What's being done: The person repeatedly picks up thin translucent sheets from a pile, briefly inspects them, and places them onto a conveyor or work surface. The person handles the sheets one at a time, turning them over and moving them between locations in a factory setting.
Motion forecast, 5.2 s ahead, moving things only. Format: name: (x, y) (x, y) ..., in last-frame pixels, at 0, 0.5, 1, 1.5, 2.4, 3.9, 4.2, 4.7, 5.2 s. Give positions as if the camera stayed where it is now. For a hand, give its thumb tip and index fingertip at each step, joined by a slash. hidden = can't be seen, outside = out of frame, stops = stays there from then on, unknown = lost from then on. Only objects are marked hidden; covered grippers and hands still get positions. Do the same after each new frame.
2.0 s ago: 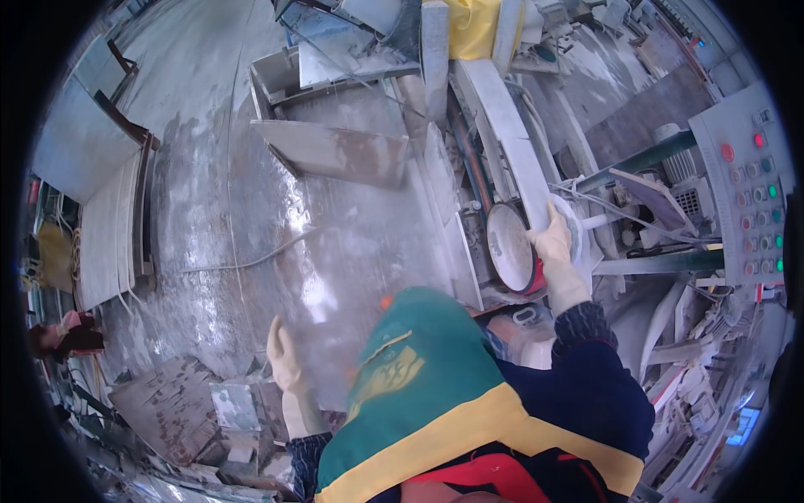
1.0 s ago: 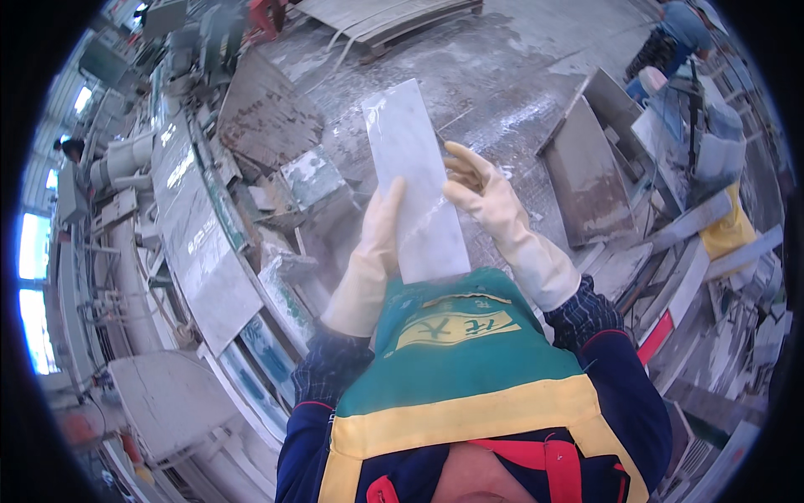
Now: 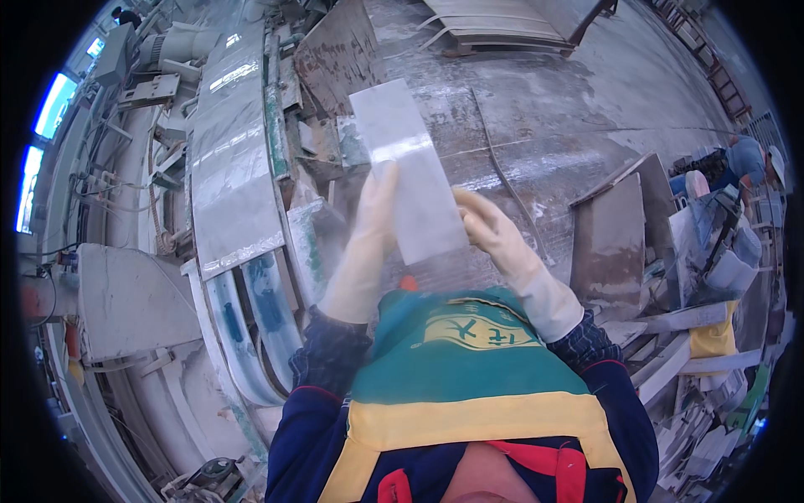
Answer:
white marble tile: (410, 170) (427, 200) (440, 192) (392, 184) (256, 287) hidden hidden hidden hidden
white marble tile: (666, 368) (666, 368) (666, 368) (666, 368) (666, 368) (666, 368) (666, 368) (631, 393) (636, 408)
left hand: (395, 165)/(401, 158) (393, 138)/(377, 119) (415, 157)/(392, 143) (362, 224)/(367, 201) (260, 297)/(256, 294) (271, 221)/(272, 235) (403, 236)/(405, 226) (488, 253)/(489, 245) (513, 262)/(514, 256)
right hand: (461, 221)/(454, 198) (458, 217)/(451, 203) (465, 210)/(458, 199) (421, 197)/(420, 180) (401, 227)/(395, 222) (422, 242)/(418, 232) (542, 285)/(554, 275) (586, 401)/(614, 415) (612, 411)/(621, 410)

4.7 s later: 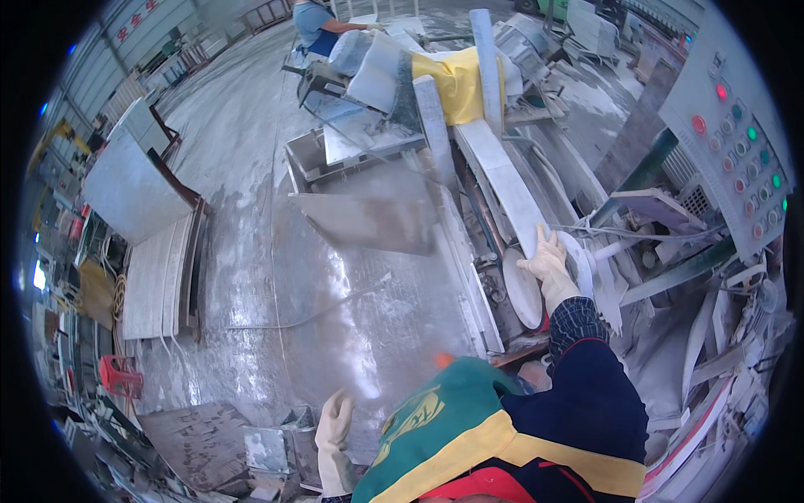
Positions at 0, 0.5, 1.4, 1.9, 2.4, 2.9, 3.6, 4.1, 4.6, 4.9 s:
white marble tile: (518, 207) (531, 210) outside outside outside outside hidden hidden hidden hidden
left hand: (348, 401)/(345, 391) (354, 383)/(353, 373) outside outside outside outside (322, 486)/(320, 480) (371, 382)/(367, 373) (374, 375)/(371, 371) (370, 376)/(367, 369)
right hand: (522, 268)/(543, 224) (529, 252)/(535, 224) (356, 495)/(322, 501) (332, 492)/(314, 487) (331, 496)/(317, 488) (339, 502)/(330, 494) (347, 406)/(338, 392) (503, 205)/(512, 188) (506, 212)/(511, 195) (507, 214)/(512, 197)

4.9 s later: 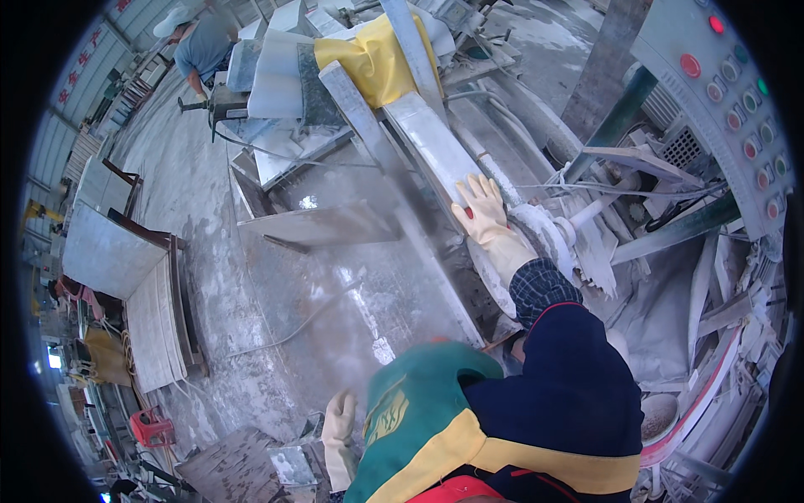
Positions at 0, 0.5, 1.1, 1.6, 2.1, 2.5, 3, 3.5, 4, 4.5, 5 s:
white marble tile: (435, 148) (444, 154) (457, 160) (338, 261) outside outside outside outside outside outside hidden
left hand: (350, 397)/(349, 389) (350, 406)/(348, 396) (354, 416)/(351, 407) (335, 422)/(344, 408) outside outside outside outside outside outside (360, 487)/(358, 480)
right hand: (455, 206)/(459, 183) (471, 217)/(461, 191) (469, 197)/(464, 172) (348, 264)/(336, 258) outside outside outside outside outside outside (343, 373)/(333, 363)

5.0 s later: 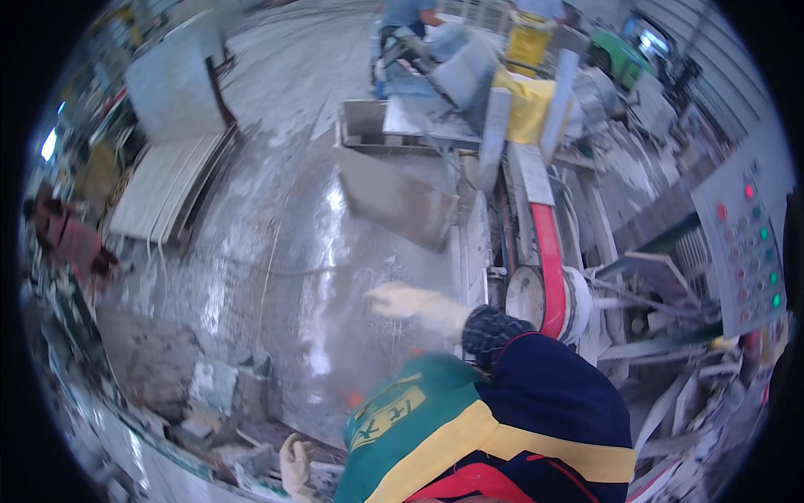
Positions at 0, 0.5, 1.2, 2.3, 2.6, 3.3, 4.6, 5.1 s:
white marble tile: (533, 176) (533, 176) (533, 176) (537, 182) (545, 190) (461, 196) outside outside
left hand: (296, 443)/(294, 436) (344, 372)/(340, 364) (354, 356)/(348, 349) (353, 326)/(350, 322) (356, 331)/(352, 327) (389, 288)/(398, 284) outside outside
right hand: (375, 309)/(366, 297) (533, 217)/(541, 200) (525, 224)/(533, 207) (529, 232)/(539, 208) (535, 224)/(544, 207) (476, 219)/(463, 203) (338, 477)/(323, 491) (340, 460)/(323, 467)

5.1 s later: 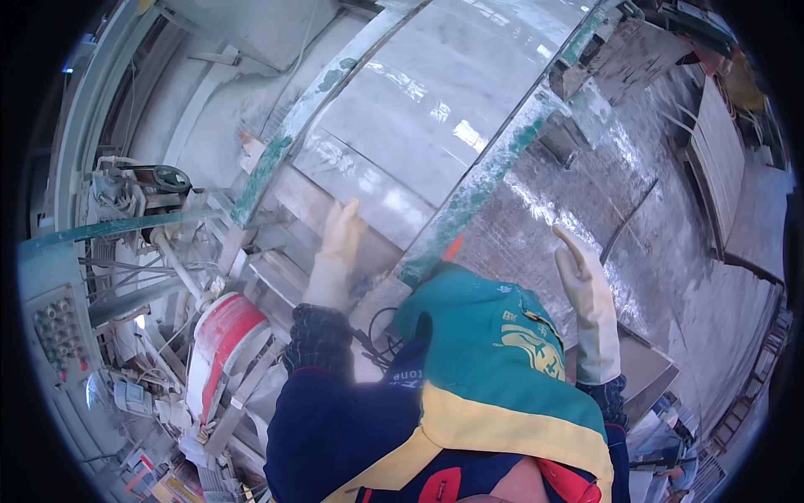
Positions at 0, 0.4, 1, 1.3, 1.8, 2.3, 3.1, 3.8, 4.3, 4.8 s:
white marble tile: (362, 189) (365, 186) (367, 186) (367, 189) (367, 186) (412, 211) hidden hidden hidden hidden
left hand: (356, 200)/(354, 192) (356, 198)/(355, 197) (349, 195)/(348, 194) (349, 193)/(346, 193) (343, 188)/(340, 191) (368, 174)/(360, 187) (570, 262)/(567, 252) (584, 289)/(582, 281) (579, 284)/(577, 276) (578, 283)/(576, 275)
right hand: (558, 255)/(560, 230) (556, 256)/(557, 232) (558, 263)/(557, 242) (559, 275)/(559, 255) (559, 288)/(559, 272) (585, 350)/(591, 340) (530, 468)/(534, 474) (533, 462)/(537, 467) (529, 454)/(537, 467) (528, 458)/(539, 471)

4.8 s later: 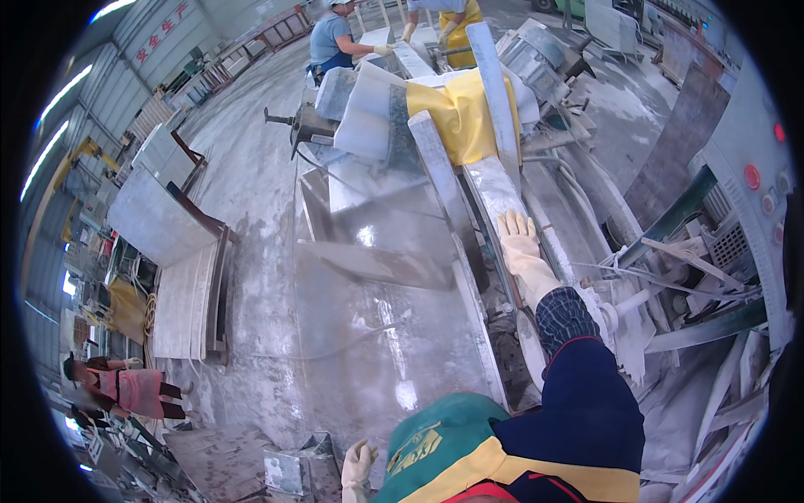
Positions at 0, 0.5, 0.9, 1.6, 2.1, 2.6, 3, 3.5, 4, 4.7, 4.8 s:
white marble tile: (499, 196) (509, 214) (417, 252) outside outside outside outside outside outside outside outside
left hand: (364, 447)/(364, 441) (368, 459)/(369, 452) (359, 446)/(364, 436) outside outside outside outside outside outside outside outside
right hand: (508, 249)/(503, 216) (516, 253)/(511, 226) (441, 248)/(433, 232) outside outside outside outside outside (337, 500)/(332, 493) outside outside

